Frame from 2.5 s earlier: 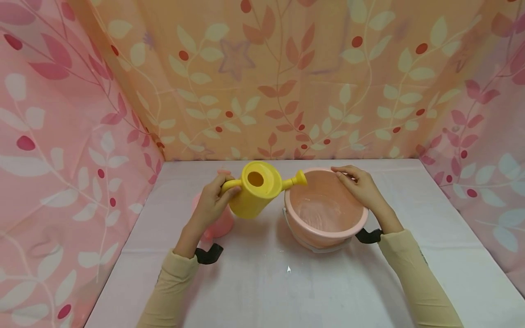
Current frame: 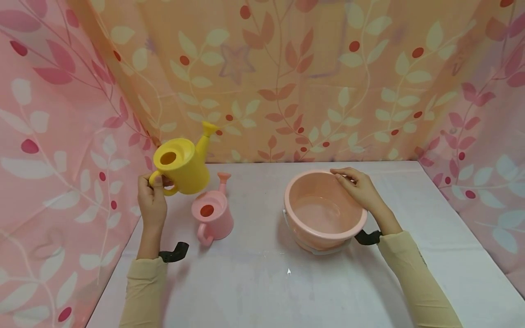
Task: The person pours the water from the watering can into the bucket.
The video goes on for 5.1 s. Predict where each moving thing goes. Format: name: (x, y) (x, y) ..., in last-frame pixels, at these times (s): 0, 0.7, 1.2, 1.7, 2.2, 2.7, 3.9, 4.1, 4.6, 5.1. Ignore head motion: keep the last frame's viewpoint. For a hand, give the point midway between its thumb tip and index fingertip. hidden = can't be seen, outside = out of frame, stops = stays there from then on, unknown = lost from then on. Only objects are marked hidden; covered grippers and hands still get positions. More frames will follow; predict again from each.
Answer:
yellow watering can: (183, 167) (178, 175) (183, 182) (183, 186) stops
left hand: (158, 177) (157, 184) (163, 190) (164, 195) (165, 196) (164, 197) (161, 207) (167, 211) (182, 216) (197, 226)

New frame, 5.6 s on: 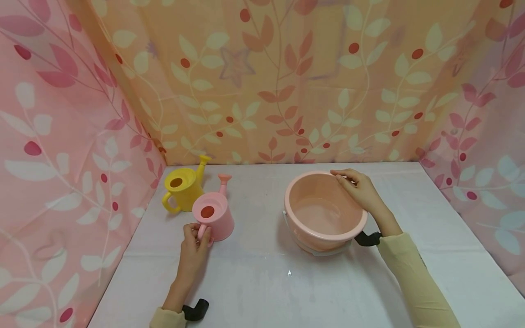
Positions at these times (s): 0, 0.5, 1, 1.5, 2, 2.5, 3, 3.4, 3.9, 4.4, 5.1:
pink watering can: (213, 217) (208, 218) (208, 218) (209, 217) (217, 219) (219, 214) (221, 211) (229, 211) (242, 211) (249, 210) (252, 208)
left hand: (204, 230) (191, 229) (190, 228) (190, 226) (195, 226) (196, 221) (195, 216) (202, 213) (216, 209) (224, 208) (228, 203)

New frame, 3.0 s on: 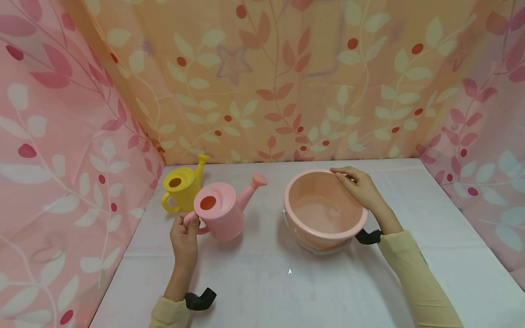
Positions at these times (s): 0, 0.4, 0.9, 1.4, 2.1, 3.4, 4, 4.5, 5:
pink watering can: (220, 211) (228, 211) (241, 211) (248, 210) (251, 208) (252, 201) stops
left hand: (193, 216) (201, 213) (215, 210) (223, 208) (226, 203) (229, 194) (230, 192) stops

